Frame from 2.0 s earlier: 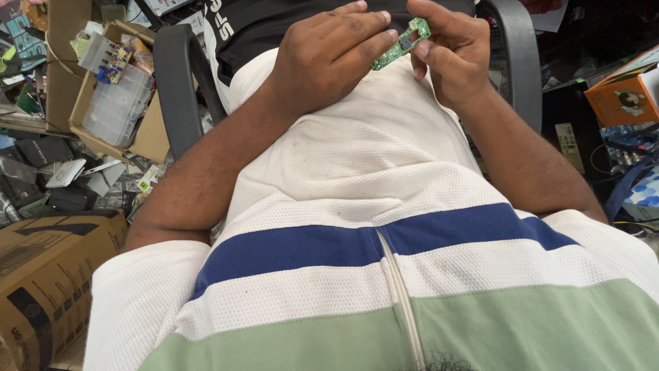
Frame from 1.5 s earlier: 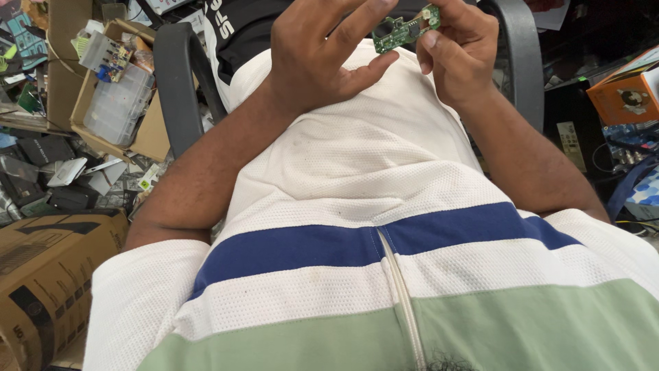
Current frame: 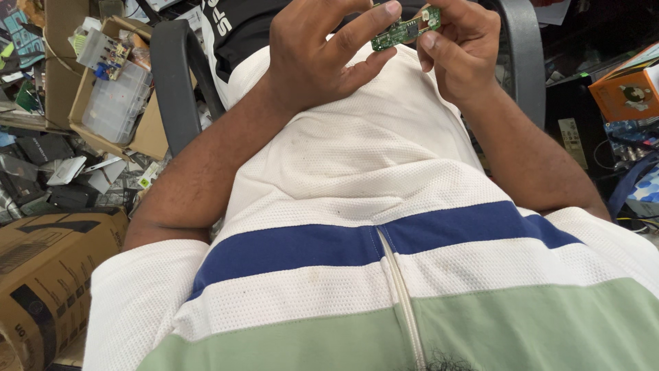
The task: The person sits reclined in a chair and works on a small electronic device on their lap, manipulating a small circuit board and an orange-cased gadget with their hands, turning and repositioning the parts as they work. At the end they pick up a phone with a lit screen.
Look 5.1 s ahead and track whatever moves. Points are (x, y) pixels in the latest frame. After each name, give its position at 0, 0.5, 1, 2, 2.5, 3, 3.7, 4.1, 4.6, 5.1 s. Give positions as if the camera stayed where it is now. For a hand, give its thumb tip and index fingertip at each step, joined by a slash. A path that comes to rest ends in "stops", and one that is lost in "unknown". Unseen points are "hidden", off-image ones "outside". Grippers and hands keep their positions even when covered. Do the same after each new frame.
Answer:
small green and orange circuit board: (406, 30) (408, 33) (408, 34) (402, 35) (394, 34) (378, 41) (372, 50) (386, 54) (383, 46) (382, 35)
left hand: (379, 47)/(390, 11) (383, 48)/(390, 7) (381, 50)/(388, 12) (380, 51)/(382, 13) (384, 51)/(381, 12) (384, 52)/(376, 11) (384, 60)/(373, 16) (390, 70)/(382, 15) (388, 73)/outside (389, 71)/outside
right hand: (427, 34)/(422, 0) (427, 40)/(425, 5) (430, 47)/(431, 8) (441, 51)/(424, 14) (423, 34)/(409, 7) (403, 28)/(391, 15) (387, 70)/(376, 55) (391, 68)/(382, 69) (389, 51)/(374, 57) (398, 41)/(381, 44)

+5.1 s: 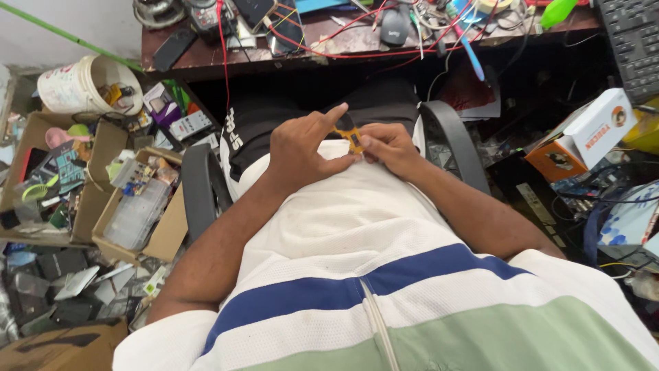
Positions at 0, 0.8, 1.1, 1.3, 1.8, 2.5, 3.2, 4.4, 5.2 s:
small green and orange circuit board: (350, 134) (353, 137) (353, 137) (351, 136) (350, 139) (354, 118) (350, 118) stops
left hand: (357, 157)/(345, 106) (358, 151)/(343, 105) (358, 148)/(343, 107) (352, 146)/(342, 105) (346, 145)/(345, 110) (355, 149)/(347, 126) (341, 137)/(339, 135) (337, 145)/(335, 138) (337, 144)/(332, 139)
right hand: (364, 136)/(353, 140) (367, 147)/(355, 144) (359, 153)/(354, 146) (356, 150)/(349, 144) (353, 153)/(342, 145) (356, 134)/(347, 131) (353, 133)/(344, 126) (348, 140)/(341, 135) (350, 139)/(341, 136)

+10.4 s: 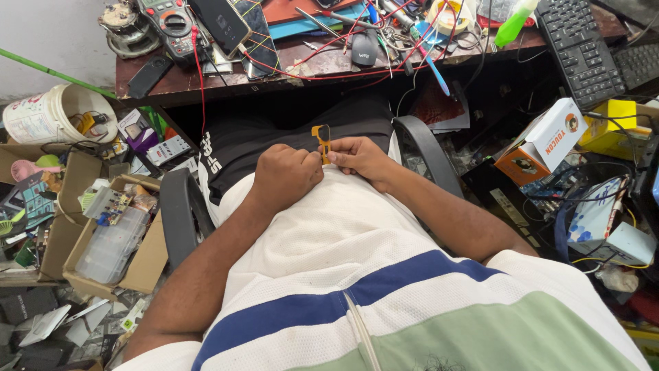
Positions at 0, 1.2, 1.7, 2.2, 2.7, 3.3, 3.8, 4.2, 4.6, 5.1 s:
left hand: (320, 164)/(314, 163) (325, 160)/(319, 158) (326, 161)/(317, 155) (324, 157)/(323, 149) (321, 154)/(323, 147) (323, 159)/(321, 152) (322, 156)/(318, 153) (322, 162)/(318, 157) (324, 162)/(319, 155) (323, 161)/(320, 152)

